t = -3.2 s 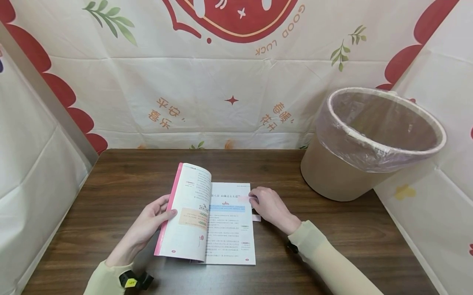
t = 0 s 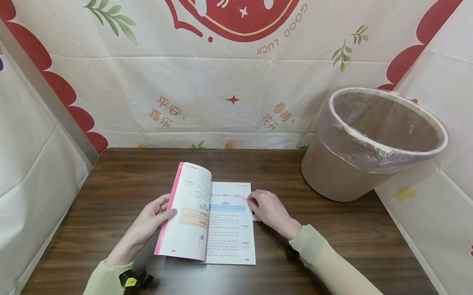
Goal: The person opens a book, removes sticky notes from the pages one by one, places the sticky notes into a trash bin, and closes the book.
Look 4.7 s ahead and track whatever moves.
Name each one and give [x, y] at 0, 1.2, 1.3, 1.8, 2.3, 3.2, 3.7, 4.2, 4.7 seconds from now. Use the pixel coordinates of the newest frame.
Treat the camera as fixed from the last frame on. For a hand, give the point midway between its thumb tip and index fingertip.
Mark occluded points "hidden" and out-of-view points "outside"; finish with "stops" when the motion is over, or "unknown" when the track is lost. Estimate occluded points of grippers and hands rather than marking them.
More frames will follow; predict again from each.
pink sticky note: [245, 200] [245, 200] [245, 200] [244, 201] [244, 202] [244, 203] [245, 203] [255, 196] [264, 192]
right hand: [255, 202] [254, 204] [254, 205] [254, 206] [253, 207] [254, 208] [258, 207] [269, 200] [279, 196]

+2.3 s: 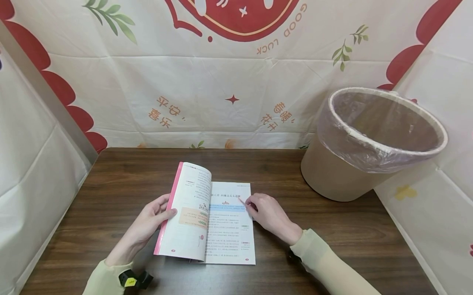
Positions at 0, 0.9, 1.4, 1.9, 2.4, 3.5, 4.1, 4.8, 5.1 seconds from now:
pink sticky note: [244, 202] [244, 203] [245, 203] [255, 196] [263, 192] [288, 174] [293, 168] [304, 160] [311, 156]
right hand: [253, 207] [254, 208] [257, 207] [268, 200] [278, 196] [306, 179] [311, 175] [322, 166] [330, 162]

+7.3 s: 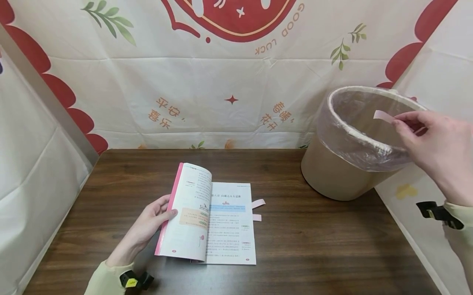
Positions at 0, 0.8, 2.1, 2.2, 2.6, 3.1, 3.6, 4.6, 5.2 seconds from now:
right hand: [404, 120] [403, 126] [400, 130] [401, 129] [391, 128] [365, 137] [341, 152] [308, 177] [294, 185]

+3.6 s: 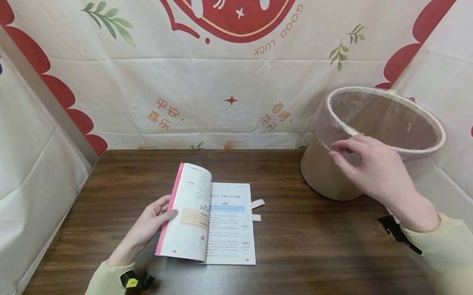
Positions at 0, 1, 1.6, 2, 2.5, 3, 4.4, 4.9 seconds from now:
right hand: [340, 152] [307, 177] [293, 185] [287, 189] [280, 195] [275, 198] [263, 203] [261, 204]

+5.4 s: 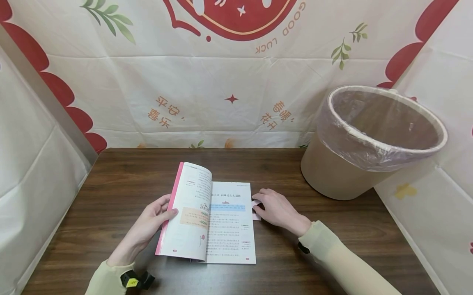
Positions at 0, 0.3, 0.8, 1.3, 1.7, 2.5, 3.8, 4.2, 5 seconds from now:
pink sticky note: [256, 202] [255, 203] [256, 202] [256, 201] [256, 201] [257, 200] [255, 195] [255, 194] [247, 189]
right hand: [260, 203] [260, 204] [260, 204] [260, 204] [261, 203] [261, 201] [258, 199] [258, 198] [249, 194]

